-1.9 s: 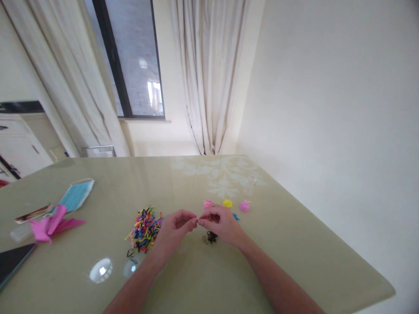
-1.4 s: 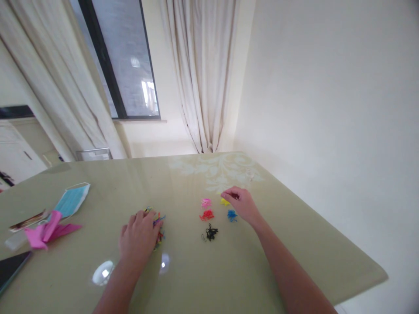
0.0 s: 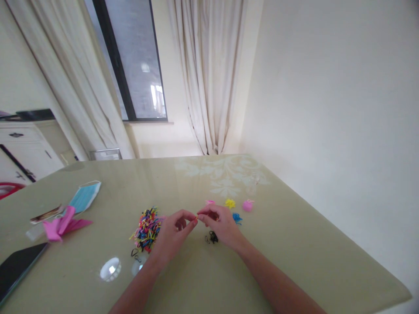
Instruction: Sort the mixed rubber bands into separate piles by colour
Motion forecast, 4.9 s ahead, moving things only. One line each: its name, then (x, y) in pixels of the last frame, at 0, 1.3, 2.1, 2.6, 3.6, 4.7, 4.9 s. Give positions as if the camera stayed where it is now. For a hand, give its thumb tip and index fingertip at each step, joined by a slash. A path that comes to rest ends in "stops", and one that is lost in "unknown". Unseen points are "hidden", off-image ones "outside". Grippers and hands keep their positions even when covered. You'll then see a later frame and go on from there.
yellow rubber band: (197, 217) (232, 193) hidden hidden hidden hidden hidden
red rubber band: hidden (185, 208) (197, 217) (216, 201) (208, 214) hidden hidden
small rubber band: hidden hidden hidden hidden (184, 208) (215, 198) (211, 199)
left hand: (197, 219)/(196, 221) (183, 207)/(187, 208) (196, 219)/(194, 217) (176, 214)/(175, 208) (184, 211)/(184, 207) (178, 214)/(181, 217) (180, 211)/(185, 213)
right hand: (199, 215)/(197, 216) (232, 191)/(232, 195) (197, 218)/(196, 217) (219, 202)/(217, 202) (207, 211)/(205, 211) (216, 197)/(216, 197) (212, 196)/(211, 199)

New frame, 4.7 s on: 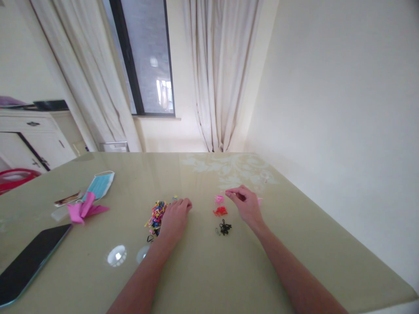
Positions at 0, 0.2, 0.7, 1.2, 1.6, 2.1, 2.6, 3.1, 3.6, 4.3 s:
blue rubber band: hidden hidden (204, 208) (225, 201) (242, 205) (247, 212) hidden hidden hidden hidden
yellow rubber band: hidden hidden hidden hidden hidden (179, 203) (206, 208) (212, 212) (249, 186) (236, 196)
left hand: (189, 206)/(191, 209) (192, 203)/(196, 206) (206, 211)/(204, 205) (187, 201)/(187, 199) (170, 203)/(175, 203) (176, 199)/(177, 199) (206, 209)/(204, 208) (212, 212)/(211, 213) (182, 208)/(183, 211) (193, 200)/(194, 198)
right hand: (227, 192)/(226, 193) (221, 192)/(220, 194) (215, 204)/(213, 203) (225, 202)/(225, 206) (242, 203)/(244, 207) (249, 210)/(250, 212) (215, 209)/(213, 205) (215, 211)/(216, 215) (251, 185)/(250, 190) (237, 191)/(236, 195)

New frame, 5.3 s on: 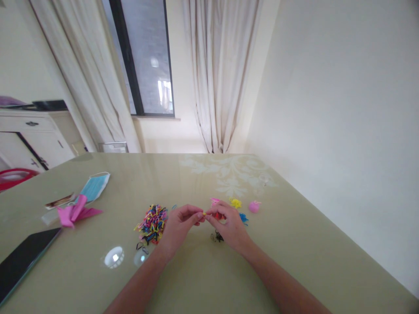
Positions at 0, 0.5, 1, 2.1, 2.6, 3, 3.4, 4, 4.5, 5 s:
yellow rubber band: (204, 214) (232, 198) (237, 200) hidden hidden hidden hidden hidden hidden hidden
blue rubber band: hidden hidden hidden (207, 217) (221, 203) (238, 191) (243, 215) (244, 219) hidden hidden
yellow rubber band: hidden hidden hidden hidden hidden hidden hidden (185, 201) (207, 216) (220, 206)
left hand: (205, 214)/(204, 214) (172, 211)/(171, 209) (174, 209)/(174, 211) (207, 220)/(208, 220) (176, 213)/(179, 211) (172, 212)/(174, 215) (171, 208)/(172, 209) (185, 201)/(181, 198) (208, 218)/(204, 215) (199, 210)/(201, 213)
right hand: (206, 215)/(205, 217) (235, 197)/(234, 201) (240, 198)/(238, 201) (209, 216)/(208, 218) (223, 202)/(225, 206) (242, 191)/(243, 194) (246, 214)/(246, 217) (250, 220)/(252, 223) (210, 217)/(210, 220) (222, 208)/(223, 212)

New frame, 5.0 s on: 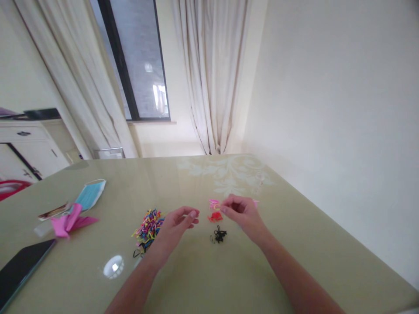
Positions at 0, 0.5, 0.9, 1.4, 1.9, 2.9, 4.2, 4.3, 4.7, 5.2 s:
yellow rubber band: (217, 207) (233, 198) (236, 202) hidden hidden hidden hidden hidden hidden hidden
yellow rubber band: hidden hidden hidden hidden (202, 215) (236, 190) hidden hidden hidden hidden
black rubber band: hidden hidden hidden hidden hidden hidden (201, 220) (201, 218) (213, 206) (219, 201)
left hand: (196, 212)/(199, 215) (168, 217)/(169, 220) (168, 210)/(170, 213) (191, 210)/(191, 209) (202, 218)/(201, 215) (164, 212)/(169, 213) (201, 219)/(201, 215) (201, 220)/(201, 216) (177, 214)/(180, 210) (172, 216)/(175, 220)
right hand: (219, 208)/(221, 213) (235, 195)/(235, 199) (239, 200)/(237, 203) (221, 203)/(222, 206) (205, 216)/(208, 219) (237, 190)/(236, 193) (200, 222)/(202, 223) (202, 220)/(203, 222) (214, 207)/(211, 209) (224, 202)/(218, 209)

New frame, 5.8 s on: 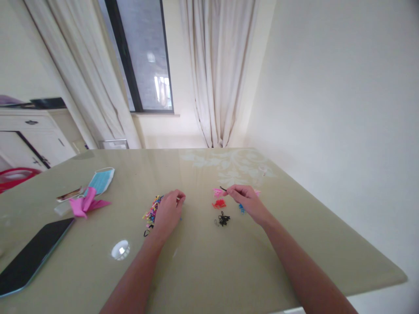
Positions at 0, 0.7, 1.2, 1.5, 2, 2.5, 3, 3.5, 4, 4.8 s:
black rubber band: (223, 188) (210, 201) (212, 207) (215, 210) (214, 205) (223, 212) hidden hidden hidden hidden
blue rubber band: hidden hidden (184, 201) (184, 201) (184, 201) (196, 203) (209, 206) (233, 186) (251, 179) hidden
left hand: (182, 198)/(184, 199) (209, 201)/(209, 198) (211, 206)/(211, 209) (216, 212)/(216, 215) (211, 209)/(211, 210) (183, 205)/(184, 209) (208, 206)/(208, 208) (188, 193)/(189, 194) (174, 200)/(175, 202) (200, 195)/(196, 193)
right hand: (228, 189)/(223, 196) (214, 203)/(213, 209) (213, 206)/(214, 213) (216, 204)/(216, 210) (218, 203)/(216, 208) (223, 208)/(227, 215) (215, 210)/(216, 209) (236, 188)/(234, 189) (254, 179)/(252, 180) (227, 194)/(225, 196)

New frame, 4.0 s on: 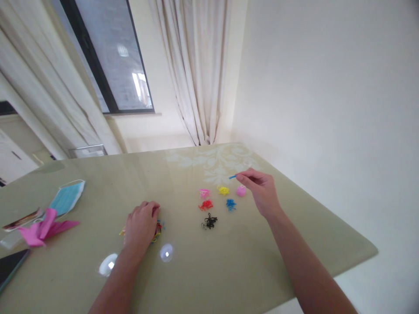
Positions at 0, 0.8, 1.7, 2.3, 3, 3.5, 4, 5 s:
red rubber band: hidden (184, 200) (209, 194) (208, 198) (207, 207) hidden hidden hidden
blue rubber band: hidden hidden hidden hidden (162, 202) (190, 207) (204, 201) (233, 203)
left hand: (156, 207)/(159, 208) (182, 200)/(179, 197) (166, 206)/(166, 202) (156, 207)/(155, 210) (157, 202)/(161, 201) (186, 207)/(187, 206) (176, 208)/(179, 206) (173, 202)/(175, 205)
right hand: (237, 176)/(236, 177) (211, 194)/(210, 196) (212, 195)/(211, 199) (207, 197)/(205, 198) (208, 207)/(210, 212) (194, 210)/(194, 209) (206, 201)/(208, 206) (236, 205)/(235, 207)

